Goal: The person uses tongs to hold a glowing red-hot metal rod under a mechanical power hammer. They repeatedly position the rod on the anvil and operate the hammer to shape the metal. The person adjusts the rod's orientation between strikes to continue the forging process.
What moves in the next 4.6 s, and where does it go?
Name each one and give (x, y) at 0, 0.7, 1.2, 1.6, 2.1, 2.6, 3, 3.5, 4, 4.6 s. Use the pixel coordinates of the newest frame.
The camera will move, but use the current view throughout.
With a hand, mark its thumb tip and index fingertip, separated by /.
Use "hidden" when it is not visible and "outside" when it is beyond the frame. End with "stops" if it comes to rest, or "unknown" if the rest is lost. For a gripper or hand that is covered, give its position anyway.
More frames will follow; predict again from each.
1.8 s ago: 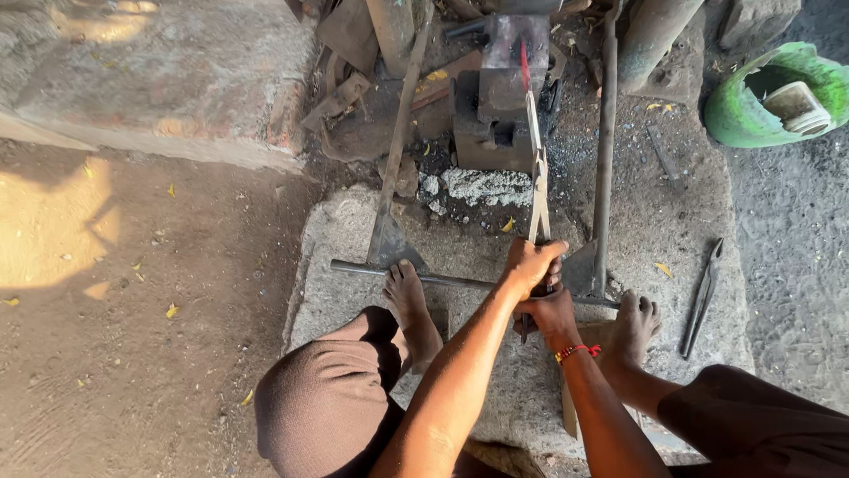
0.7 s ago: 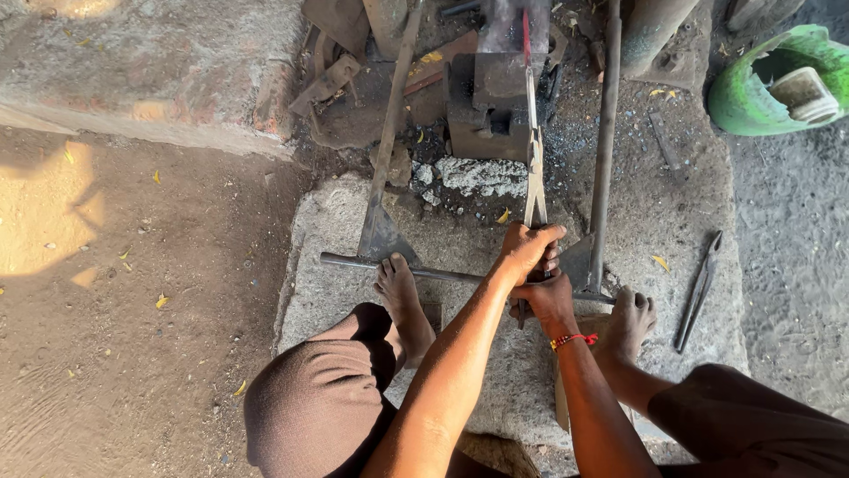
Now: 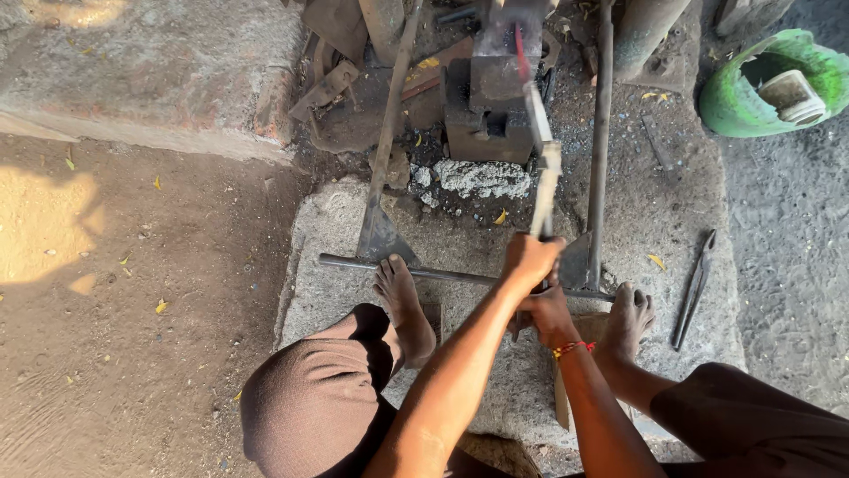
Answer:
long blacksmith tongs: (543, 212) (554, 188) (552, 184) (557, 194) (558, 209) (539, 209) (533, 203) (530, 198) (528, 196) (548, 183)
flat forged metal rod (blade): (531, 88) (541, 86) (536, 74) (539, 77) (539, 95) (525, 95) (523, 91) (518, 79) (519, 77) (535, 66)
left hand: (564, 241)/(560, 253) (562, 216)/(541, 229) (562, 212)/(542, 224) (565, 223)/(545, 232) (568, 238)/(551, 247) (568, 239)/(558, 255) (561, 235)/(554, 246) (555, 232)/(548, 242) (554, 230)/(545, 242) (542, 216)/(534, 215)
right hand: (514, 302)/(515, 286) (519, 276)/(509, 269) (520, 270)/(510, 262) (523, 280)/(511, 273) (523, 294)/(511, 291) (516, 299)/(526, 283) (507, 295)/(518, 279) (502, 290)/(515, 276) (501, 286)/(512, 274) (507, 267)/(495, 258)

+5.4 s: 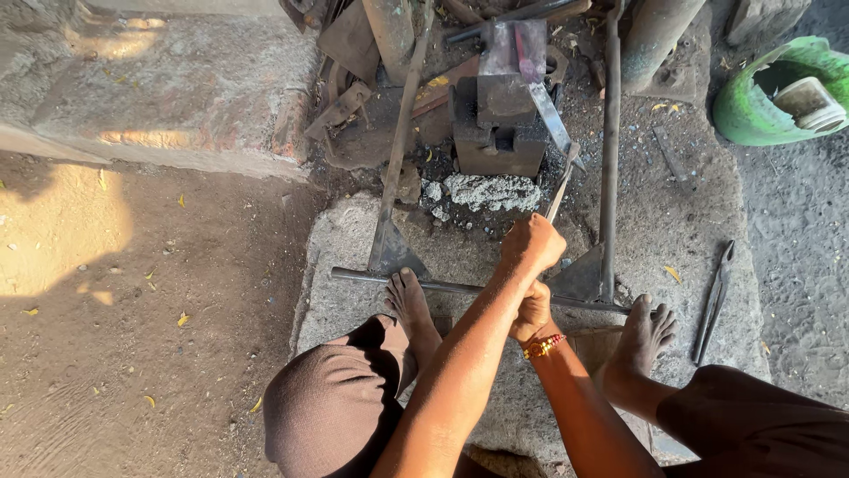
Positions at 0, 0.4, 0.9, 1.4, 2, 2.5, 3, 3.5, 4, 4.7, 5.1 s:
long blacksmith tongs: (556, 203) (562, 218) (541, 218) (540, 208) (540, 205) (537, 205) (564, 199) (554, 189) (559, 196) (566, 216) (551, 213)
flat forged metal rod (blade): (539, 94) (544, 107) (529, 103) (528, 97) (531, 91) (530, 89) (551, 96) (537, 85) (542, 92) (549, 109) (535, 99)
left hand: (550, 236)/(542, 237) (557, 251)/(548, 252) (572, 246)/(562, 260) (566, 241)/(556, 253) (563, 237)/(556, 249) (561, 235)/(554, 246) (565, 239)/(558, 250) (549, 223)/(541, 224) (554, 232)/(546, 234) (561, 248)/(553, 253) (580, 246)/(569, 261)
right hand: (516, 287)/(505, 278) (523, 303)/(512, 299) (520, 307)/(535, 290) (515, 300)/(528, 286) (514, 294)/(527, 281) (513, 290)/(529, 282) (516, 291)/(509, 282) (515, 272)/(505, 266) (519, 282)/(509, 272) (525, 297)/(512, 289) (528, 307)/(540, 297)

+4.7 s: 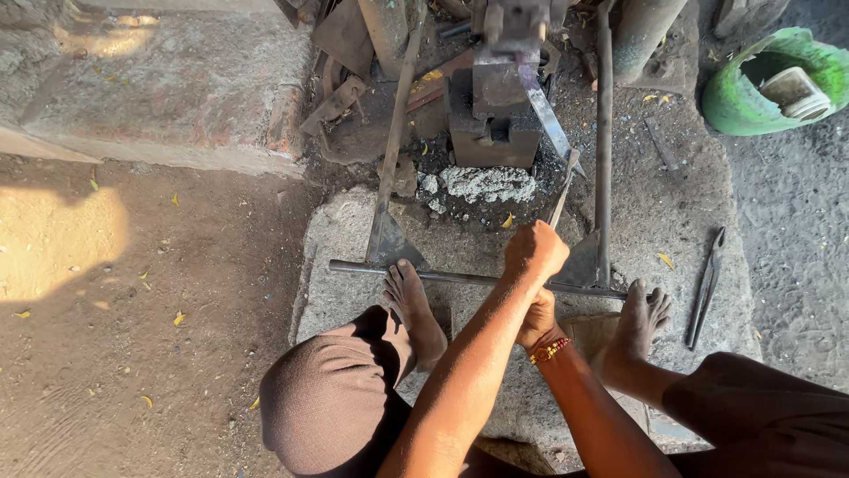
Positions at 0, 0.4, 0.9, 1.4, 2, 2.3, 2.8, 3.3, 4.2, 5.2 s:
long blacksmith tongs: (558, 208) (544, 206) (544, 208) (541, 205) (539, 203) (537, 201) (555, 196) (552, 186) (565, 209) (550, 219)
flat forged metal rod (blade): (540, 104) (526, 94) (530, 94) (529, 91) (530, 89) (529, 89) (541, 96) (535, 88) (545, 102) (533, 102)
left hand: (555, 240)/(547, 246) (573, 237)/(562, 253) (569, 240)/(561, 253) (568, 238)/(560, 249) (566, 234)/(558, 247) (566, 233)/(557, 245) (566, 232)/(555, 245) (547, 221)/(540, 226) (560, 245)/(553, 252) (581, 249)/(570, 264)
right hand: (520, 289)/(507, 282) (523, 299)/(534, 289) (519, 299)/(530, 286) (517, 296)/(530, 283) (514, 292)/(529, 282) (514, 291)/(530, 282) (515, 290)/(509, 279) (515, 277)/(507, 270) (530, 300)/(520, 297) (530, 313)/(540, 301)

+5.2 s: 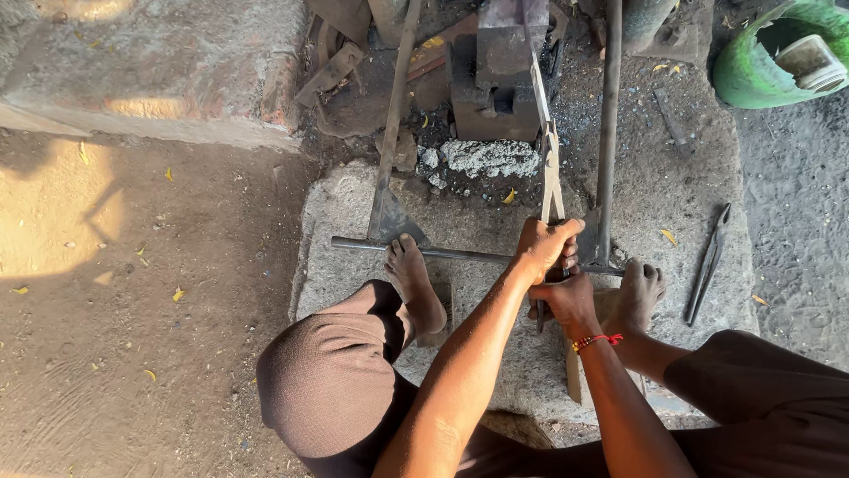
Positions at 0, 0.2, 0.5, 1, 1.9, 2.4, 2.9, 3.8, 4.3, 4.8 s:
long blacksmith tongs: (552, 194) (550, 191) (550, 185) (543, 179) (571, 168) (561, 156) (566, 159) (575, 191) (576, 206) (565, 208)
flat forged metal rod (blade): (536, 69) (535, 68) (536, 61) (531, 57) (555, 60) (544, 52) (548, 55) (555, 73) (553, 85) (548, 75)
left hand: (583, 224)/(572, 240) (580, 220)/(569, 237) (579, 215)/(569, 231) (573, 208)/(565, 222) (579, 205)/(564, 220) (558, 193)/(550, 201) (565, 196)/(557, 204) (574, 225)/(566, 230) (576, 240)/(567, 244) (597, 238)/(585, 257)
right hand: (530, 289)/(541, 278) (527, 285)/(542, 271) (526, 278)/(541, 264) (519, 272)/(534, 264) (526, 268)/(517, 259) (527, 251)/(515, 240) (534, 253)/(524, 245) (541, 279)/(531, 271) (545, 294)/(535, 290) (538, 305)/(549, 285)

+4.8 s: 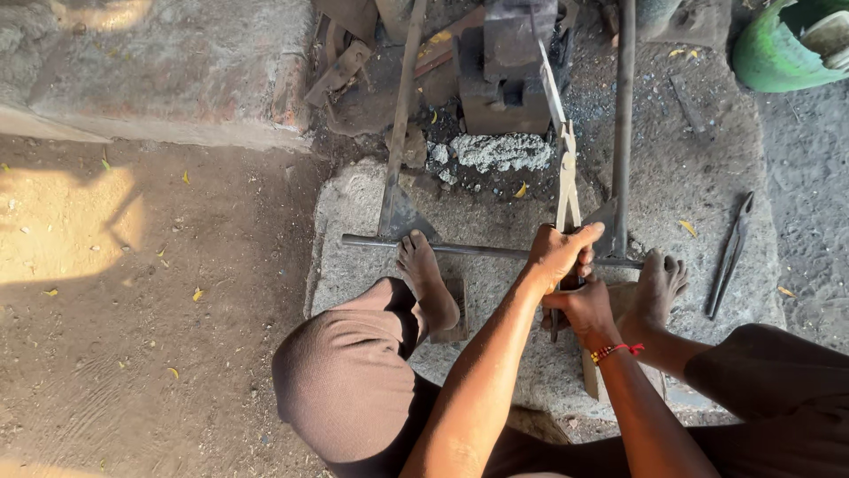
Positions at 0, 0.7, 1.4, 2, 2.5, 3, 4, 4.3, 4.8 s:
long blacksmith tongs: (568, 199) (557, 182) (548, 166) (580, 181) (574, 168) (585, 198) (568, 199) (636, 219) (665, 184)
flat forged metal rod (blade): (545, 66) (536, 57) (531, 52) (560, 71) (555, 55) (561, 76) (556, 77) (673, 109) (700, 99)
left hand: (601, 228)/(590, 247) (590, 208)/(579, 227) (581, 193)/(570, 211) (575, 220)/(567, 226) (570, 209)/(563, 216) (582, 230)/(573, 238) (598, 226)/(584, 245) (646, 247)/(606, 241) (510, 264)/(491, 263)
right hand: (544, 297)/(555, 277) (537, 279)/(550, 264) (529, 261)/(542, 251) (546, 277)/(535, 273) (542, 260)/(529, 255) (554, 287)/(542, 283) (540, 285)/(562, 278) (552, 285)/(570, 273) (640, 201)/(631, 196)

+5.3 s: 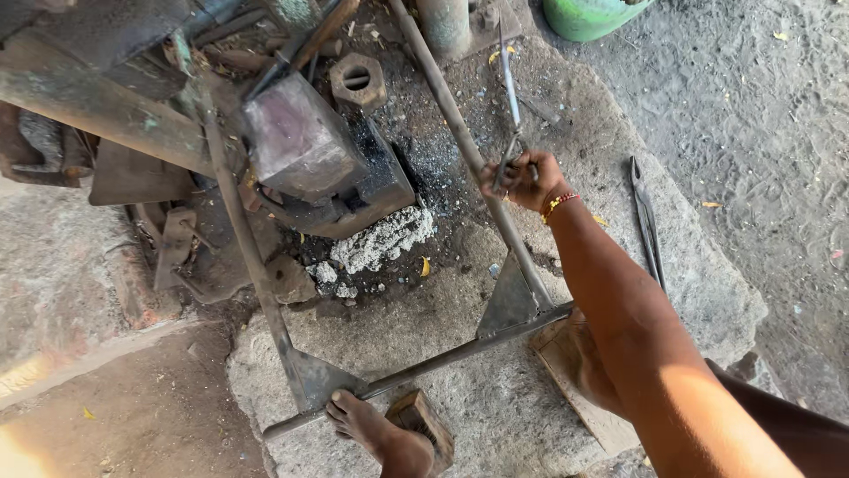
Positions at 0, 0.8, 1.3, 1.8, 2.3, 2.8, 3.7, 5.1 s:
long blacksmith tongs: (508, 162) hidden hidden (714, 164) (740, 109) (721, 112) (698, 97) (704, 99)
left hand: (468, 437)/(454, 432) (596, 449)/(582, 433) unknown
right hand: (522, 159)/(525, 163) (489, 174)/(504, 141) (646, 133)/(695, 66) (740, 129)/(737, 129) (769, 80)/(732, 98) (717, 144)/(704, 140) (691, 136)/(700, 135) (692, 144)/(710, 143)

